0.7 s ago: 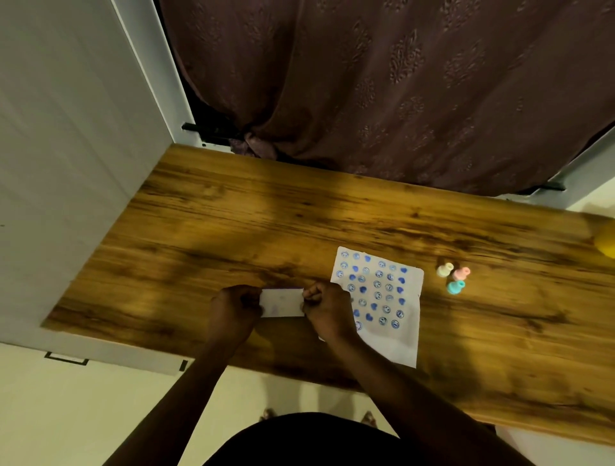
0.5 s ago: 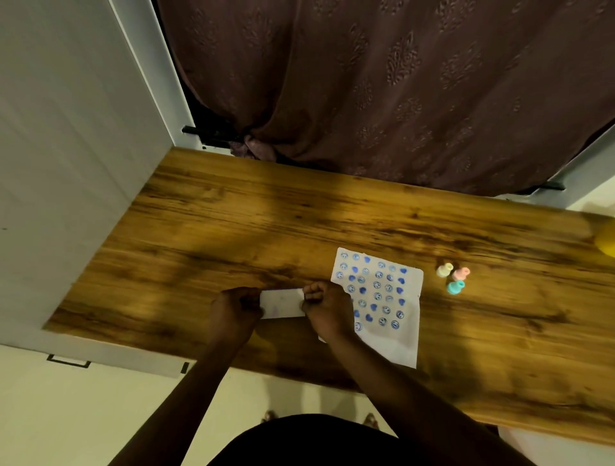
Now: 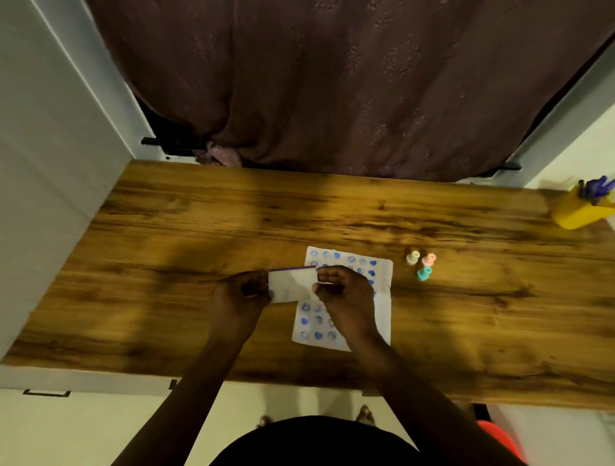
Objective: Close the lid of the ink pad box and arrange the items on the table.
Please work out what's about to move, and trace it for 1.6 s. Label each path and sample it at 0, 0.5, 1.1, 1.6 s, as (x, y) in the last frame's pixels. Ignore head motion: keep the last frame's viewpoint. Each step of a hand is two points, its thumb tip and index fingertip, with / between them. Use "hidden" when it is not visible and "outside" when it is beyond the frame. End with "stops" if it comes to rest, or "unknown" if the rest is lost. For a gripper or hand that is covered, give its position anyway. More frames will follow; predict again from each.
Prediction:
white rectangular ink pad box: (293, 284) (402, 294) (432, 302) (433, 302)
left hand: (273, 293)/(269, 279) (382, 301)/(381, 282) (411, 303)/(407, 287) (407, 299)/(408, 288)
right hand: (315, 283)/(320, 270) (425, 301)/(428, 290) (456, 309)/(456, 300) (458, 307)/(461, 298)

